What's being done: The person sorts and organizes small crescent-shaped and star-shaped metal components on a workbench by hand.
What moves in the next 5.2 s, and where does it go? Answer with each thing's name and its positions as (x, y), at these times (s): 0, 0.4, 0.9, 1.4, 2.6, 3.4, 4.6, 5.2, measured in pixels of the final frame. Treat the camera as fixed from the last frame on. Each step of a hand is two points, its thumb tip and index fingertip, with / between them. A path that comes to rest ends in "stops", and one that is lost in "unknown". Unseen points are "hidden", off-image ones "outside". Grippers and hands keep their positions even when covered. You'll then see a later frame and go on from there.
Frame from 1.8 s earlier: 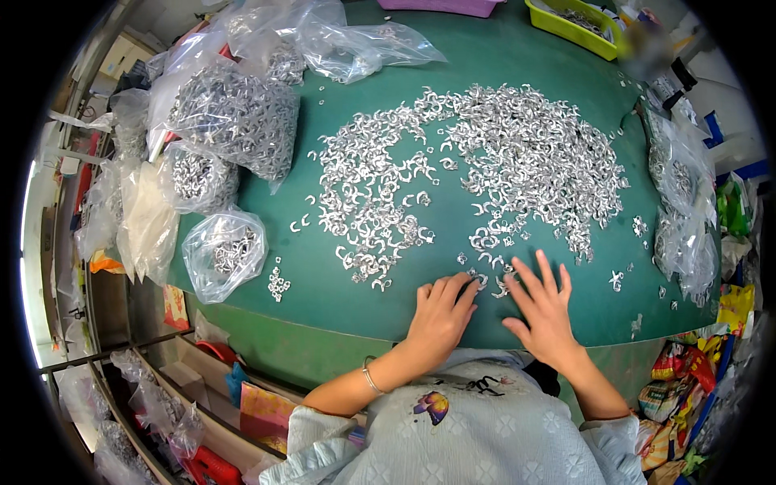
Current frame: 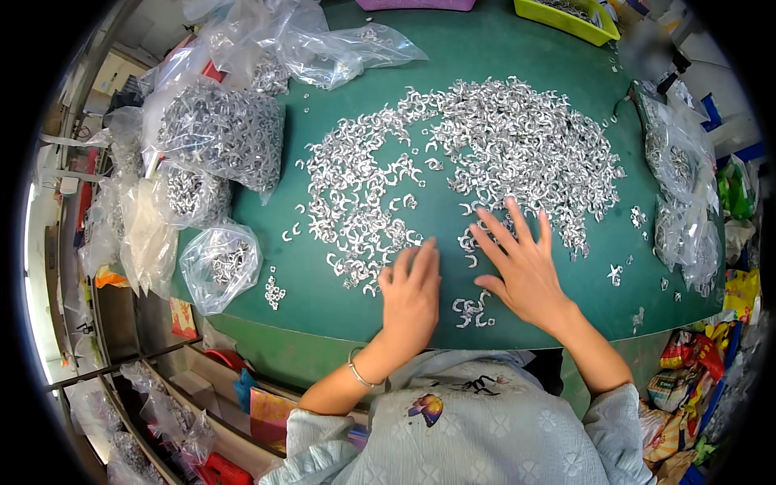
handful of crescent-shaped metal pieces: (470, 312) (477, 303) (481, 303) (490, 303) (490, 302) (487, 315) (478, 298) (478, 298)
left hand: (430, 282)/(434, 252) (453, 297)/(472, 257) (455, 298)/(483, 259) (484, 318)/(495, 286) (476, 312)/(497, 283) (469, 292)/(513, 263) (460, 351)/(474, 347) (457, 341)/(468, 339)
right hand: (477, 283)/(476, 232) (486, 295)/(483, 242) (494, 302)/(490, 264) (506, 287)/(508, 241) (510, 292)/(511, 248) (541, 282)/(548, 248) (551, 274)/(558, 265) (537, 300)/(548, 269)

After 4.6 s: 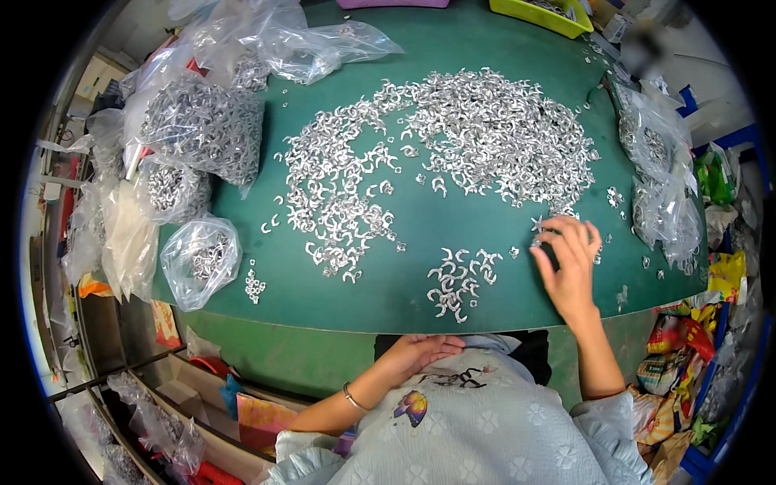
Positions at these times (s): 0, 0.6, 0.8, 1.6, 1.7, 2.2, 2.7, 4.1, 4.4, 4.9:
handful of crescent-shaped metal pieces: (458, 283) (458, 283) (458, 283) (458, 283) (458, 283) (443, 295) (434, 334) (161, 210) hidden hidden
silver star-shaped metal piece: (537, 224) (538, 226) (537, 226) (509, 233) stops
left hand: (443, 339)/(457, 335) (440, 329)/(450, 327) (444, 327)/(451, 326) (437, 317)/(457, 320) (435, 311)/(461, 319) (424, 299)/(474, 323) (415, 303)/(464, 311) (143, 202)/(148, 195) (169, 179)/(166, 172) (451, 261)/(472, 234)
right hand: (530, 256)/(537, 246) (517, 283)/(527, 251) (520, 258)/(534, 225) (497, 279)/(496, 241) (490, 286)/(491, 241) (438, 308)/(426, 252) (439, 354)/(416, 314) (474, 303)/(463, 295) (498, 298)/(493, 285) (517, 277)/(533, 239)

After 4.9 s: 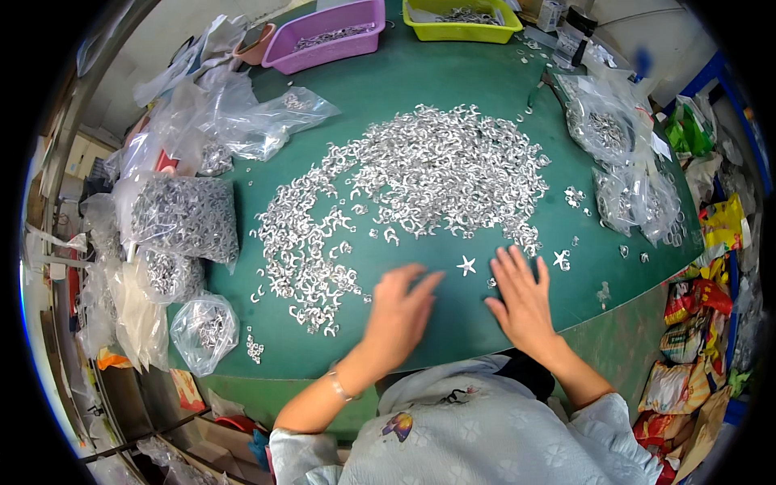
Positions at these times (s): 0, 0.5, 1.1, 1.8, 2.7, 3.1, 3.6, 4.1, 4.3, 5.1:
left hand: (420, 299)/(433, 271) (448, 275)/(462, 250) (480, 285)/(509, 256) (485, 293)/(510, 274) (489, 280)/(499, 264) (488, 270)/(498, 250) (504, 290)/(509, 280) (484, 277)/(499, 255) (486, 291)/(503, 267) (482, 266)/(504, 240)
right hand: (492, 300)/(499, 260) (530, 266)/(536, 233) (517, 290)/(522, 256) (519, 304)/(521, 268) (530, 270)/(533, 244) (515, 288)/(511, 263) (526, 265)/(521, 238) (511, 293)/(510, 262) (525, 298)/(525, 267) (523, 256)/(525, 224)

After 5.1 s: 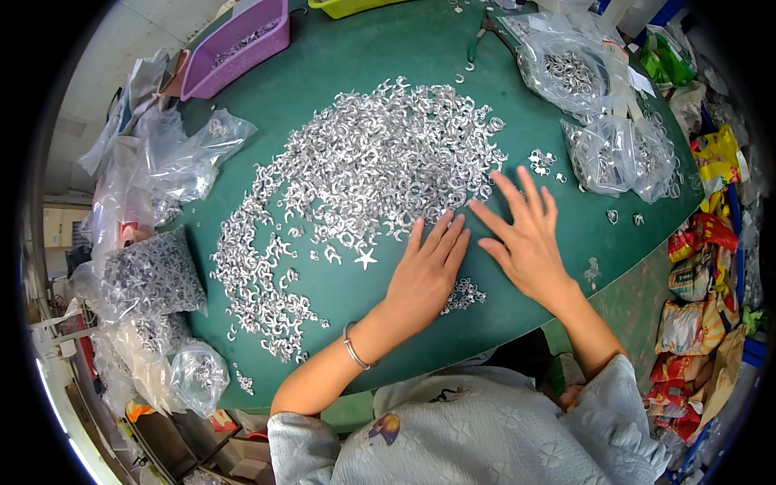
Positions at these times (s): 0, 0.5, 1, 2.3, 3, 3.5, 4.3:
handful of small square metal pieces: (464, 295) (464, 295) (464, 295) (464, 295) (464, 295) (466, 294) (450, 313)
left hand: (440, 264)/(460, 231) (410, 255)/(428, 221) (372, 246)/(393, 211) (438, 276)/(460, 249) (472, 263)/(479, 246) (453, 284)/(464, 270) (434, 310)/(448, 292)
right hand: (486, 243)/(482, 207) (481, 278)/(470, 242) (486, 260)/(480, 226) (496, 280)/(490, 247) (503, 258)/(504, 246) (479, 277)/(476, 261) (467, 329)/(456, 279)

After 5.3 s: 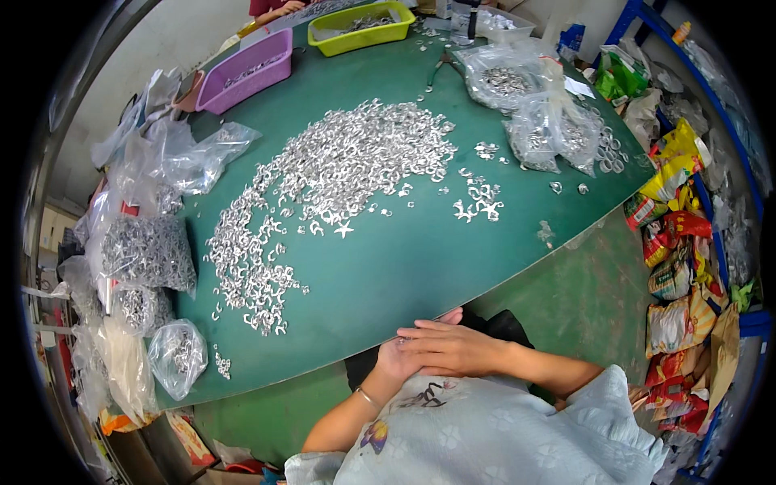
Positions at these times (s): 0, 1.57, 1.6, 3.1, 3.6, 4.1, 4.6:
handful of small square metal pieces: (404, 343) (490, 329) (493, 329) (460, 252) (452, 246) (431, 255) (465, 228)
left hand: (406, 311)/(442, 305) (503, 306)/(515, 320) (506, 306)/(518, 321) (457, 226)/(472, 223) (437, 222)/(457, 226) (415, 226)/(432, 234) (450, 204)/(475, 200)
right hand: (422, 370)/(404, 353) (490, 210)/(491, 199) (490, 209)/(491, 198) (476, 188)/(476, 178) (481, 177)/(479, 157) (455, 234)/(452, 196) (546, 184)/(552, 160)

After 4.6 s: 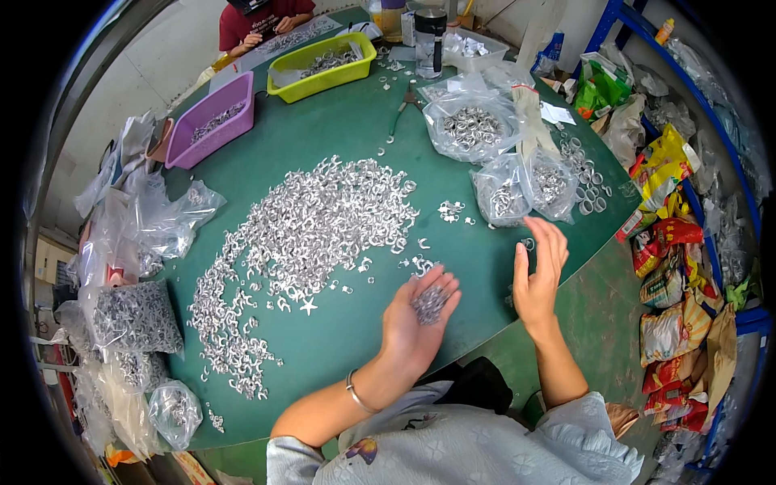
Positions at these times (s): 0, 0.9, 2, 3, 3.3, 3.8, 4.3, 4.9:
left hand: (414, 276)/(441, 268) (526, 144)/(525, 140) (336, 343)/(324, 309) (278, 346)/(273, 325) (331, 366)/(321, 349) (350, 381)/(345, 365) (327, 380)/(327, 355) (331, 384)/(323, 358)
right hand: (517, 247)/(525, 220) (483, 286)/(480, 270) (340, 324)/(325, 304) (373, 328)/(353, 319) (379, 350)/(359, 330) (381, 383)/(354, 355) (382, 368)/(358, 344) (363, 356)/(337, 330)

